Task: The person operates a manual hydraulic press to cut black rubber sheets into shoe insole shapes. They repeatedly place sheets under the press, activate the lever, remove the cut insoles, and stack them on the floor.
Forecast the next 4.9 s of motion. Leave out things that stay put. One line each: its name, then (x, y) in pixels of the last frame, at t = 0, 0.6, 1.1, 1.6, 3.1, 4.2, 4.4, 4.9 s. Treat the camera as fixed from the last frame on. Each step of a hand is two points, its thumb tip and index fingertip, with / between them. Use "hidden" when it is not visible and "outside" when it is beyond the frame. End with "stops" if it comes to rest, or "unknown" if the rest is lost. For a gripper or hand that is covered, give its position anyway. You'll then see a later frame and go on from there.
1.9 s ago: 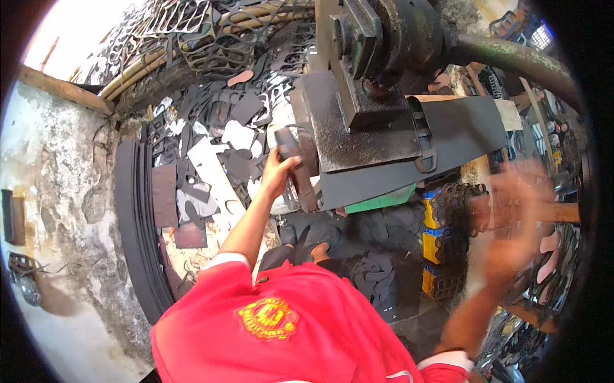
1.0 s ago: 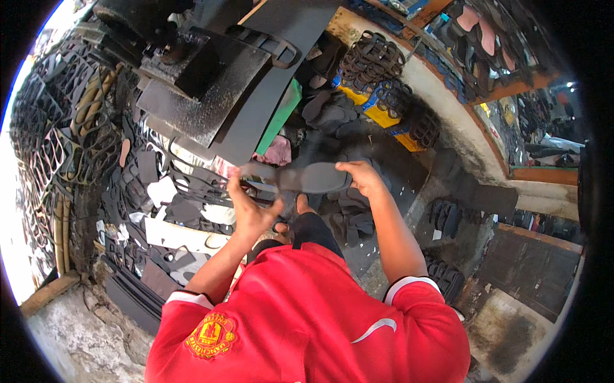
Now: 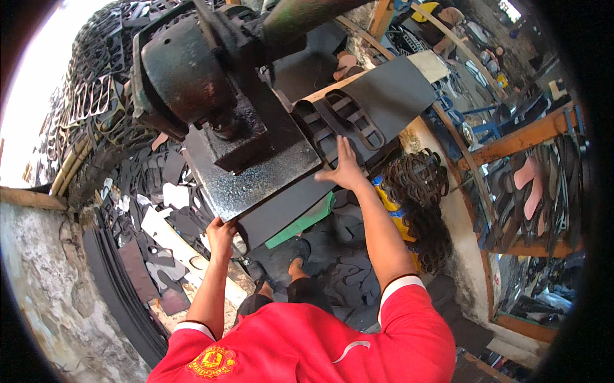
sole-shaped metal cutting die: (318, 131) (232, 227) (241, 217) (242, 217) hidden (226, 211) (222, 215) (194, 250)
long black rubber sheet: (312, 187) (301, 201) (300, 205) (298, 199) (311, 186) stops
long metal press lever: (312, 14) (312, 14) (312, 14) (312, 14) (427, 106) (342, 20) (318, 4) (318, 4)
left hand: (232, 220)/(232, 216) (226, 237)/(231, 235) (233, 236)/(237, 233) (231, 232)/(236, 227) (505, 215)/(497, 197) (226, 218)/(216, 217) (234, 209)/(216, 207) (206, 272)/(178, 236)
right hand: (317, 177)/(341, 135) (229, 272)/(235, 244) (238, 256)/(242, 234) (265, 244)/(270, 227) unknown

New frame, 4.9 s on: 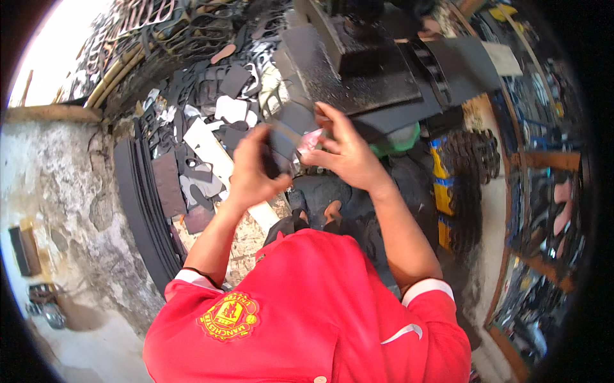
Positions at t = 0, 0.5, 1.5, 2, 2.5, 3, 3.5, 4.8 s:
sole-shaped metal cutting die: (432, 75) (432, 75) (432, 75) (429, 67) (310, 121) (314, 128) (327, 118) hidden
sole-shaped metal cutting die: (284, 142) (372, 208) (453, 78) (447, 76) stops
long black rubber sheet: (403, 115) (403, 115) (403, 115) (380, 127) (381, 127) (374, 127) (385, 117) hidden
long metal press lever: outside outside outside outside outside outside outside (519, 46)
black rubber insole: (291, 129) (384, 202) hidden hidden hidden hidden hidden hidden
left hand: (283, 175)/(263, 127) (364, 219)/(383, 188) (317, 146)/(293, 133) (303, 143)/(294, 141) (296, 128)/(300, 124) (300, 126)/(297, 119) (299, 113)/(293, 106) (573, 160)/(567, 146)
right hand: (308, 152)/(321, 107) (382, 200)/(384, 194) (440, 99)/(470, 92) (430, 96)/(439, 90) (309, 152)/(319, 141) (330, 175)/(341, 148) (357, 156)/(371, 128) (564, 210)/(572, 226)

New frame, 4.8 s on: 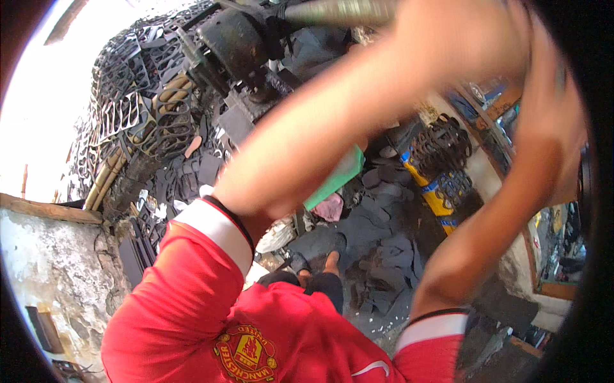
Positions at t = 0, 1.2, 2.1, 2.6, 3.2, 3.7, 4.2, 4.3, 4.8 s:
sole-shaped metal cutting die: hidden (256, 198) (339, 101) (334, 107) stops
sole-shaped metal cutting die: (364, 88) (364, 88) (364, 88) (370, 93) (261, 196) (266, 195) (305, 173) (305, 173) hidden
long black rubber sheet: hidden (286, 129) (286, 129) (306, 153) (285, 181) (286, 184) (324, 139) (338, 126) (342, 95)
long metal press lever: (374, 11) outside outside stops
left hand: (491, 63)/(475, 57) (261, 205)/(254, 207) (257, 192)/(235, 188) (253, 202)/(254, 202) (258, 210)/(262, 207) (258, 208)/(262, 206) (236, 192)/(235, 193) (242, 192)/(247, 192) (199, 90)/(193, 76)

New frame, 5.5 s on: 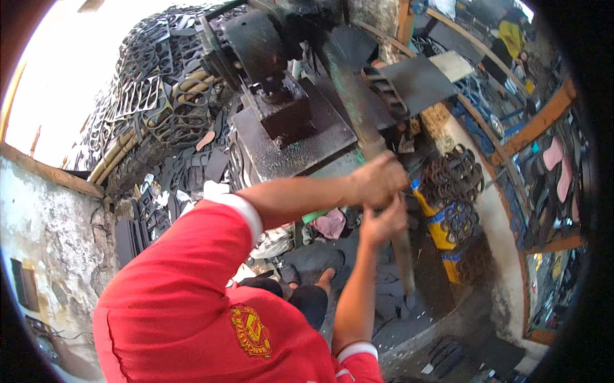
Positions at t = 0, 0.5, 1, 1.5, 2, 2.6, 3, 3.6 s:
sole-shaped metal cutting die: (385, 93) (385, 93) (385, 93) (385, 93) (369, 97) (245, 194) (256, 195) (262, 200)
sole-shaped metal cutting die: hidden hidden (257, 198) (290, 169) (365, 117) stops
long black rubber sheet: (355, 110) (355, 110) (355, 110) (355, 110) (343, 176) (350, 184) stops
long metal press lever: (369, 144) (368, 79) outside stops
left hand: (388, 200)/(393, 189) (276, 202)/(276, 190) (258, 187)/(255, 190) (285, 199)/(255, 178) (295, 213)/(283, 210) (253, 206)/(258, 204) (257, 203)/(263, 201) (256, 201)/(257, 195)

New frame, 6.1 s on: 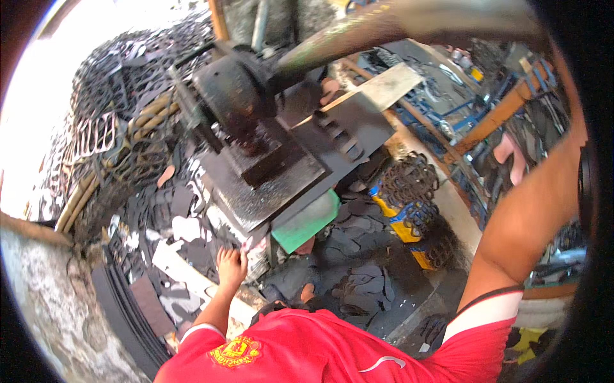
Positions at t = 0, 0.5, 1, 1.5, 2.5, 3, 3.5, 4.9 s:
sole-shaped metal cutting die: hidden (227, 239) (274, 250) (273, 267) (334, 143) stops
sole-shaped metal cutting die: (339, 135) (339, 135) (339, 135) (339, 135) (318, 144) (237, 244) (240, 240) hidden
long black rubber sheet: (321, 182) (313, 199) (304, 203) (304, 203) (309, 211) (314, 211) (318, 213) (322, 137)
long metal press lever: (403, 21) (315, 47) stops
black rubber insole pair: hidden hidden (283, 248) (324, 272) hidden hidden hidden hidden
left hand: (245, 250)/(240, 251) (216, 235)/(213, 227) (298, 272)/(278, 242) (288, 292)/(267, 260) (267, 260)/(259, 260) (248, 253)/(246, 249) (247, 246)/(252, 247) (238, 123)/(236, 91)
right hand: (490, 20)/(504, 9) (289, 246)/(288, 219) (285, 252)/(294, 238) (350, 271)/(349, 273) (326, 166)/(333, 160) (269, 281)/(278, 255) (258, 266)/(265, 250) (333, 160)/(348, 149)

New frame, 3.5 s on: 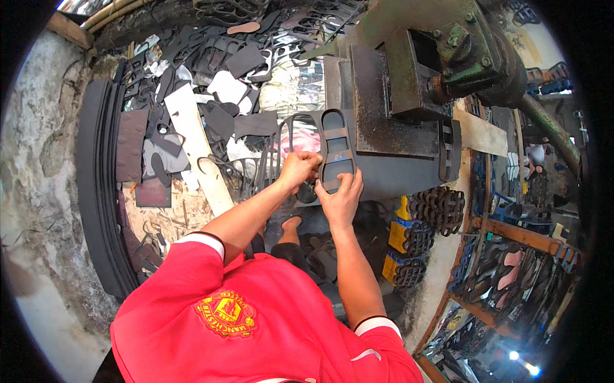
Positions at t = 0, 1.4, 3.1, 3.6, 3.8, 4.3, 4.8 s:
sole-shaped metal cutting die: (337, 150) hidden (322, 139) (327, 168) (427, 205) (398, 238) (363, 220)
long black rubber sheet: (384, 175) (478, 147) (478, 147) (403, 166) (411, 170) stops
black rubber insole pair: hidden hidden hidden (311, 151) (417, 187) (397, 228) (337, 267)
left hand: (322, 157)/(321, 160) (551, 153)/(555, 133) (320, 127)/(302, 127) (327, 183)/(307, 134) (390, 198)/(400, 159) (379, 240)/(405, 222) (342, 226)/(369, 200)
right hand: (319, 184)/(342, 175) (472, 169)/(479, 169) unknown

